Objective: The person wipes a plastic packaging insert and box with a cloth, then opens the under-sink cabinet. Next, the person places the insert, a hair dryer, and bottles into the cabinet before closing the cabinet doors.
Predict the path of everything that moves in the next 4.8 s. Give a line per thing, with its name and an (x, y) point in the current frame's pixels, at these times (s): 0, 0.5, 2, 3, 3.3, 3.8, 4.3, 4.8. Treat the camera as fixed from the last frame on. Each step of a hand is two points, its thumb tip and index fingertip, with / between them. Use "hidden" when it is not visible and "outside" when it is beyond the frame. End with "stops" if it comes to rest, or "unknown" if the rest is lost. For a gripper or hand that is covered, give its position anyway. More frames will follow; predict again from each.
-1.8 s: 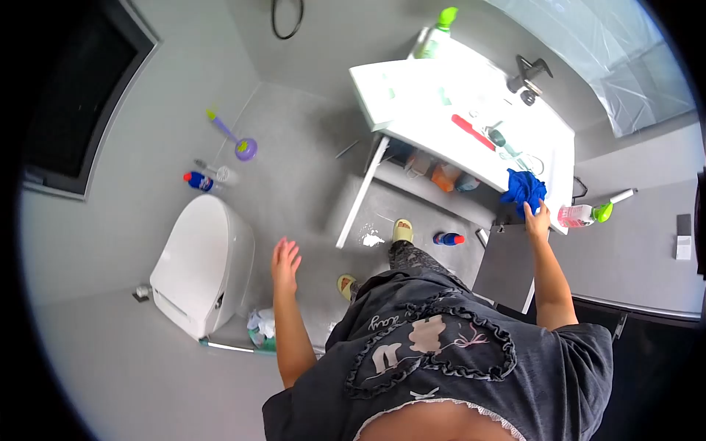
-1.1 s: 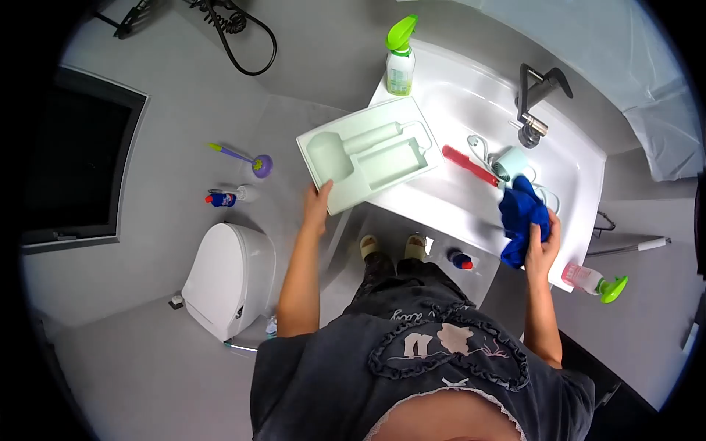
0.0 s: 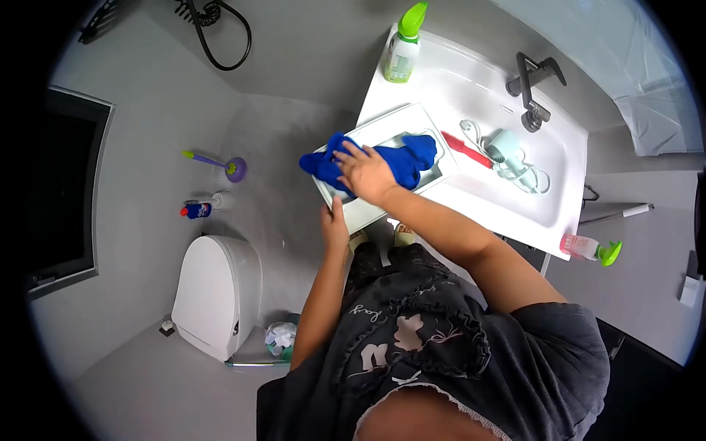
pale green packaging box with insert: (385, 166) (388, 162) (390, 175) (396, 175) (400, 173) (396, 175) (401, 174) (408, 175)
blue cloth: (375, 164) (386, 163) (391, 193) (397, 191) (414, 181) (381, 171) (381, 168) (402, 161)
left hand: (334, 197)/(338, 197) (337, 188)/(342, 189) (336, 181)/(345, 185) (336, 180)/(351, 183) (339, 178)/(351, 183) (346, 177)/(337, 187) (353, 180)/(337, 185) (353, 180)/(337, 179)
right hand: (342, 181)/(339, 165) (346, 186)/(341, 165) (383, 222)/(361, 209) (361, 233)/(341, 220) (424, 217)/(406, 210) (358, 145)/(351, 128) (353, 161)/(334, 149) (377, 159)/(365, 137)

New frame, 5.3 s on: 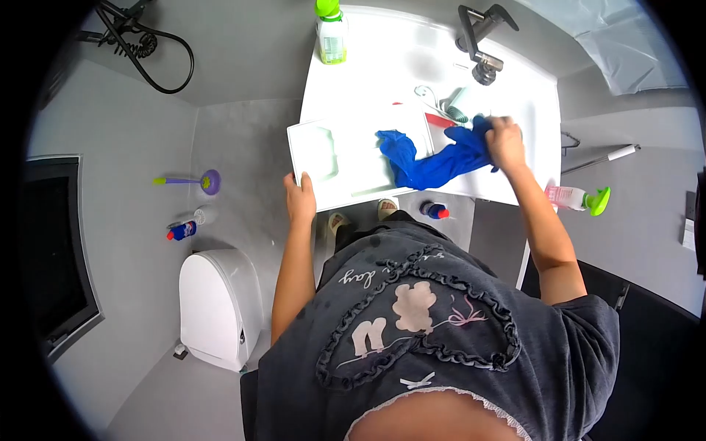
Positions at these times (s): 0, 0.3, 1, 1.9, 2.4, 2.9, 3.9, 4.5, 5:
pale green packaging box with insert: (361, 154) (363, 156) (356, 157) (357, 158) (351, 162) (346, 163) (364, 164) stops
blue cloth: (437, 160) (428, 141) (408, 146) (392, 146) (372, 165) (370, 175) (384, 165) (409, 155) (418, 160)
right hand: (491, 132)/(489, 118) (390, 172)/(400, 141) (339, 171)/(326, 156) (318, 154)/(311, 151) (312, 150)/(310, 143) (331, 179)/(337, 174) (370, 173)/(367, 152) (353, 215)/(359, 183) (389, 236)/(381, 197)

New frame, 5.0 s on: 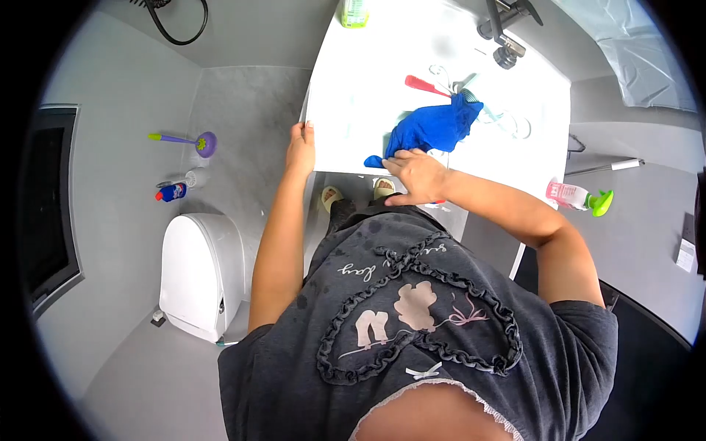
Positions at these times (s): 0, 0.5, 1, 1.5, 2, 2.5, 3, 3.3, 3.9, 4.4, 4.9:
pale green packaging box with insert: (377, 128) (368, 123) (372, 123) (379, 119) (380, 119) (387, 125) (446, 42) (539, 51) (494, 37) (503, 41) (458, 18)
blue cloth: (430, 129) (430, 115) (439, 117) (456, 94) (456, 111) (457, 123) (448, 109) (508, 117) (494, 121) (485, 118) (501, 117)
left hand: (310, 121)/(304, 125) (308, 123)/(298, 122) (315, 125)/(305, 123) (316, 125)/(305, 122) (320, 125)/(307, 122) (325, 130)/(313, 127) (391, 53)/(354, 24) (496, 46)/(503, 6) (441, 34)/outside (466, 28)/outside (403, 15)/outside
right hand: (391, 203)/(387, 162) (388, 171)/(386, 132) (411, 162)/(407, 150) (467, 76)/(460, 69) (429, 148)/(429, 143) (420, 156)/(424, 157) (445, 95)/(430, 97) (450, 77)/(446, 69) (448, 112)/(449, 111) (423, 65)/(419, 61) (445, 76)/(441, 64)

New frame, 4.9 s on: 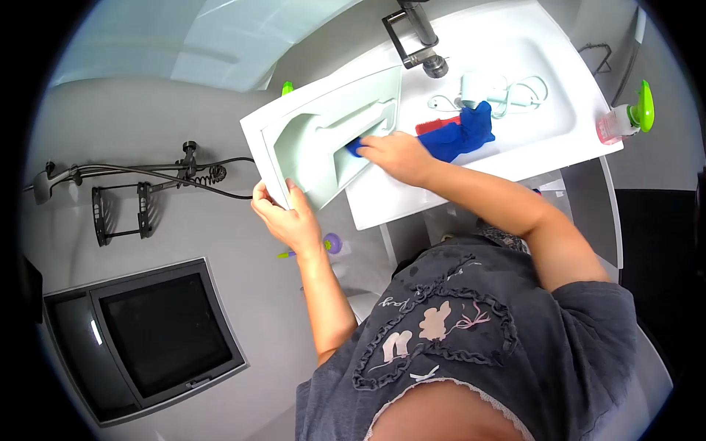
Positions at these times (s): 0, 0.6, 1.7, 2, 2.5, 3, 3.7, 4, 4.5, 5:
pale green packaging box with insert: (325, 132) (347, 169) (384, 197) (386, 196) (385, 195) (386, 194) (386, 196) (375, 195) stops
blue cloth: (452, 136) (454, 130) (449, 135) (447, 131) (433, 140) (438, 146) (426, 160) (441, 155) (472, 133) (419, 144)
left hand: (291, 183)/(268, 183) (303, 209)/(291, 210) (342, 229)/(346, 231) (343, 226)/(351, 230) (344, 227)/(349, 233) (345, 227)/(351, 232) (341, 228)/(354, 228) (329, 222)/(342, 223) (331, 220)/(340, 224) (333, 227)/(348, 225)
right hand: (377, 155)/(366, 151) (428, 157)/(414, 146) (428, 140)/(421, 137) (396, 152)/(387, 148) (419, 175)/(410, 166) (441, 186)/(439, 181) (396, 221)/(391, 221) (453, 148)/(452, 150) (471, 127)/(486, 122) (427, 126)/(428, 127)

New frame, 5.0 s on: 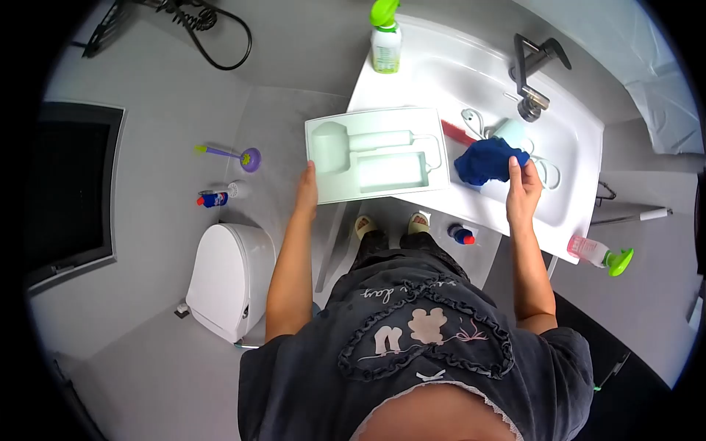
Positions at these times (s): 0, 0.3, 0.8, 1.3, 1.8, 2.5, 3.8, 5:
blue cloth: (488, 161) (406, 150) (367, 167) (381, 164) (417, 131) (380, 124) (394, 144) (416, 172)
left hand: (308, 160)/(318, 165) (307, 166)/(316, 169) (311, 166)/(331, 166) (313, 168)/(332, 171) (317, 165)/(323, 172) (320, 164)/(322, 171) stops
right hand: (511, 157)/(507, 156) (341, 148)/(347, 141) (328, 220)/(324, 205) (333, 223)/(335, 187) (432, 98)/(447, 64) (353, 165)/(347, 148) (347, 152)/(343, 151) (355, 166)/(360, 162)

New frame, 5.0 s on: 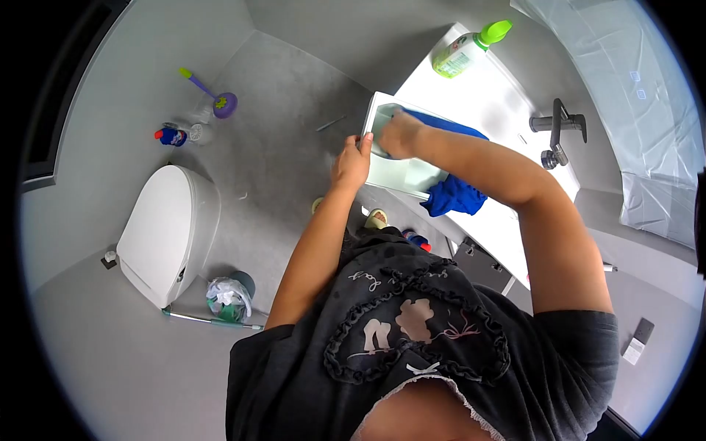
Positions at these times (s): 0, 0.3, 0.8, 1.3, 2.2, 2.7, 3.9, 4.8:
pale green packaging box with insert: (419, 152) (419, 153) (426, 159) (430, 171) (427, 172) (431, 173) (421, 171) (429, 167)
blue cloth: (455, 176) (452, 149) (454, 162) (467, 171) (472, 192) stops
left hand: (369, 134)/(355, 138) (366, 132)/(356, 138) (372, 133)/(359, 135) (388, 144)/(362, 134) (392, 146)/(362, 133) (394, 147)/(362, 133) (387, 143)/(363, 132) (389, 142)/(364, 132)
right hand: (396, 149)/(399, 147) (391, 118)/(388, 105) (401, 158)/(391, 158) (427, 146)/(421, 130) (463, 191)/(457, 173) (439, 202)/(441, 187) (424, 194)/(419, 183) (426, 207)/(421, 186)

